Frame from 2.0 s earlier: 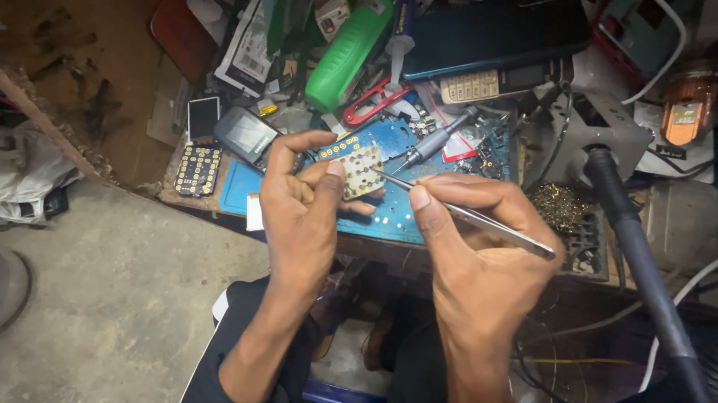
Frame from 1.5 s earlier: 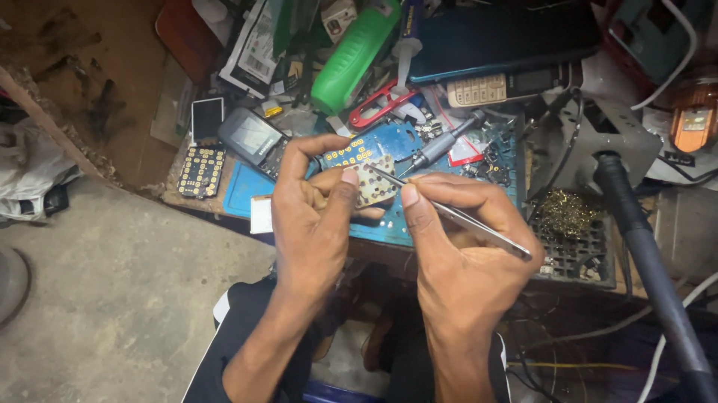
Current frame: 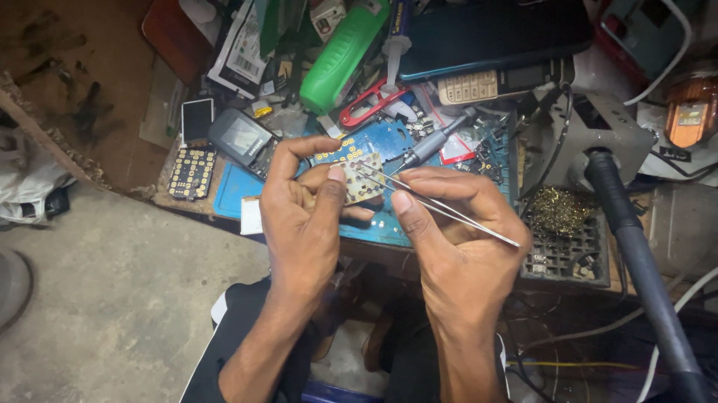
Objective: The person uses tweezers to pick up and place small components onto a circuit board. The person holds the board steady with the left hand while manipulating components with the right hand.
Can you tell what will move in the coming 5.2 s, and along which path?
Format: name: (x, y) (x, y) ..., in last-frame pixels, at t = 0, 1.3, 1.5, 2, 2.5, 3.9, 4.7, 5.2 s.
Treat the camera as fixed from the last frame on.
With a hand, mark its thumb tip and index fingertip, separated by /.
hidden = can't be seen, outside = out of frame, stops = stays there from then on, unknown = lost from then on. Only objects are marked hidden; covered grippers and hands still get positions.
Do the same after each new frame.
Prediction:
left hand: (339, 166)/(334, 141) (348, 169)/(342, 142) (348, 169)/(340, 143) (343, 163)/(341, 143) (343, 160)/(340, 144) (348, 161)/(343, 145) stops
right hand: (398, 198)/(416, 184) (400, 198)/(419, 187) (402, 199)/(423, 186) (409, 193)/(430, 187) (408, 188)/(426, 182) stops

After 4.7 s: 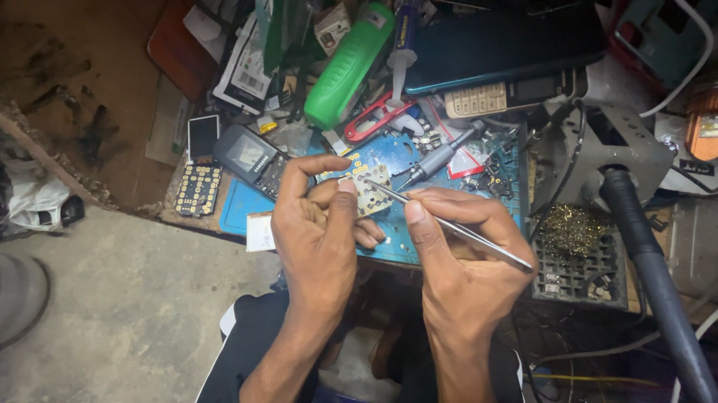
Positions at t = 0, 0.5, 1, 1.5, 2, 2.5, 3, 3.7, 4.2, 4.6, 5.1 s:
metal tweezers: (448, 224) (447, 225) (449, 223) (454, 228) (459, 230) (455, 225) (459, 220) (473, 215) (475, 212) (509, 225) (538, 220)
small cream keypad board with metal domes: (368, 191) (370, 193) (370, 196) (372, 198) (376, 201) (378, 194) (372, 175) (375, 154) (400, 122) (429, 130) (443, 145)
left hand: (350, 181)/(346, 164) (355, 183)/(348, 164) (357, 181)/(351, 163) (353, 182)/(352, 164) (358, 184)/(356, 163) (360, 180)/(359, 162) (352, 170)/(355, 150) (349, 142)/(353, 129) (372, 115)/(373, 98) (403, 120)/(409, 106) (423, 136)/(438, 124)
right hand: (412, 208)/(430, 205) (409, 208)/(427, 204) (413, 207)/(434, 203) (416, 208)/(438, 204) (423, 208)/(441, 204) (423, 205)/(437, 204) (432, 199)/(448, 195) (451, 194)/(470, 189) (458, 199)/(480, 195) (476, 202)/(502, 196) (489, 191)/(516, 188)

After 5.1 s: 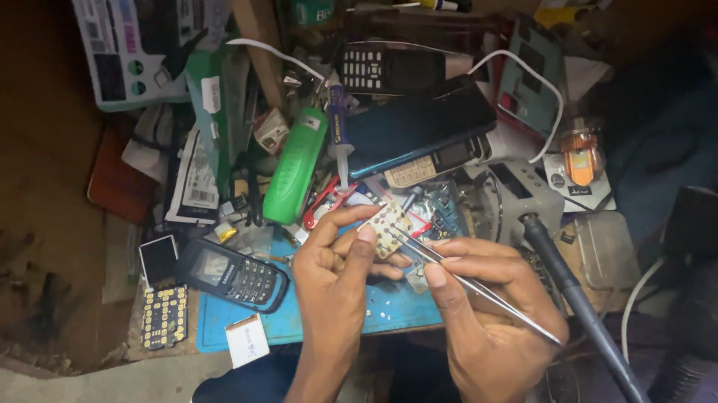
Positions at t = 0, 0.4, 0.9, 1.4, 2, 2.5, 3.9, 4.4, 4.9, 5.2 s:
metal tweezers: (473, 284) (471, 281) (463, 288) (457, 289) (462, 287) (467, 291) (459, 296) (456, 299) stops
right hand: (433, 268)/(452, 263) (435, 265)/(449, 262) (428, 271)/(441, 265) (421, 271)/(433, 265) (424, 270)/(437, 267) (430, 270)/(443, 267) (421, 272)/(435, 271) (417, 274)/(432, 273) stops

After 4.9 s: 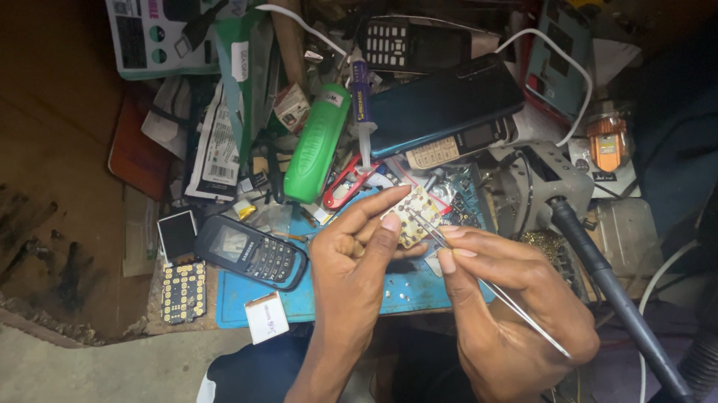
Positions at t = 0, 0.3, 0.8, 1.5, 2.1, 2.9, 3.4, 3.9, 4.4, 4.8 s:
metal tweezers: (487, 281) (485, 281) (486, 281) (486, 281) (486, 284) (505, 287) (493, 342) (488, 347) (483, 343) (483, 340)
small cream keypad board with metal domes: (412, 216) (413, 216) (413, 216) (416, 218) (413, 217) (375, 206) (381, 209) (384, 214) (386, 214) (390, 213)
left hand: (395, 215)/(407, 190) (394, 215)/(408, 190) (395, 218)/(409, 191) (398, 218)/(411, 190) (396, 216)/(408, 189) (357, 210)/(368, 184) (364, 214)/(375, 185) (369, 216)/(379, 190) (371, 216)/(382, 189) (376, 215)/(384, 188)
right hand: (447, 253)/(462, 253) (447, 252)/(462, 252) (447, 252)/(462, 252) (445, 250)/(460, 249) (445, 256)/(462, 255) (457, 266)/(472, 261) (457, 329)/(464, 322) (453, 335)/(461, 331) (451, 331)/(460, 327) (451, 330)/(460, 323)

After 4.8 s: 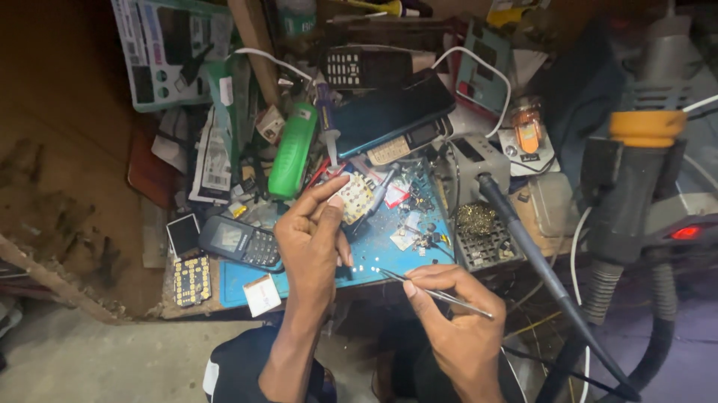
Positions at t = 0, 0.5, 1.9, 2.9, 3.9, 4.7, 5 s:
metal tweezers: (435, 293) (435, 292) (435, 295) (439, 289) (438, 281) (437, 259) (436, 285)
left hand: (340, 200)/(346, 181) (339, 200)/(345, 181) (339, 204)/(346, 186) (338, 204)/(346, 185) (341, 206)/(349, 189) (326, 203)/(334, 186) (328, 205)/(334, 187)
right hand: (411, 289)/(416, 282) (411, 288)/(417, 283) (412, 289)/(419, 287) (418, 286)/(427, 279) (422, 277)/(430, 270) (416, 257)/(425, 248) (408, 281)/(416, 274)

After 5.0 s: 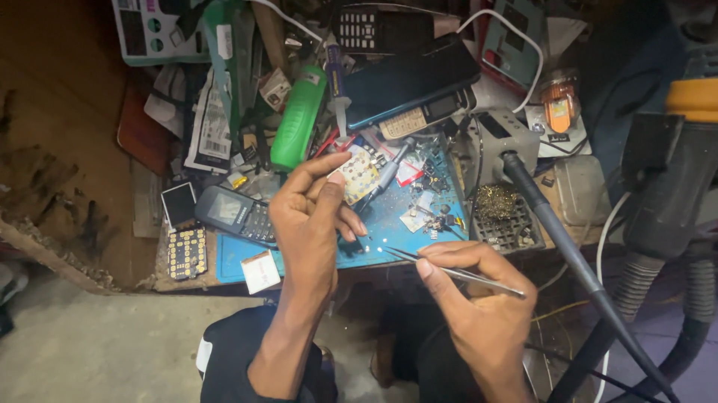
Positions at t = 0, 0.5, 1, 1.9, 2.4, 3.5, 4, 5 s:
metal tweezers: (455, 272) (442, 274) (440, 275) (442, 273) (442, 274) (455, 212) (457, 222) (452, 223)
right hand: (425, 266)/(433, 259) (416, 269)/(423, 263) (413, 271)/(423, 266) (416, 269)/(422, 263) (416, 269)/(423, 264) (418, 196)/(434, 193) (422, 206)/(435, 201) (417, 209)/(431, 202)

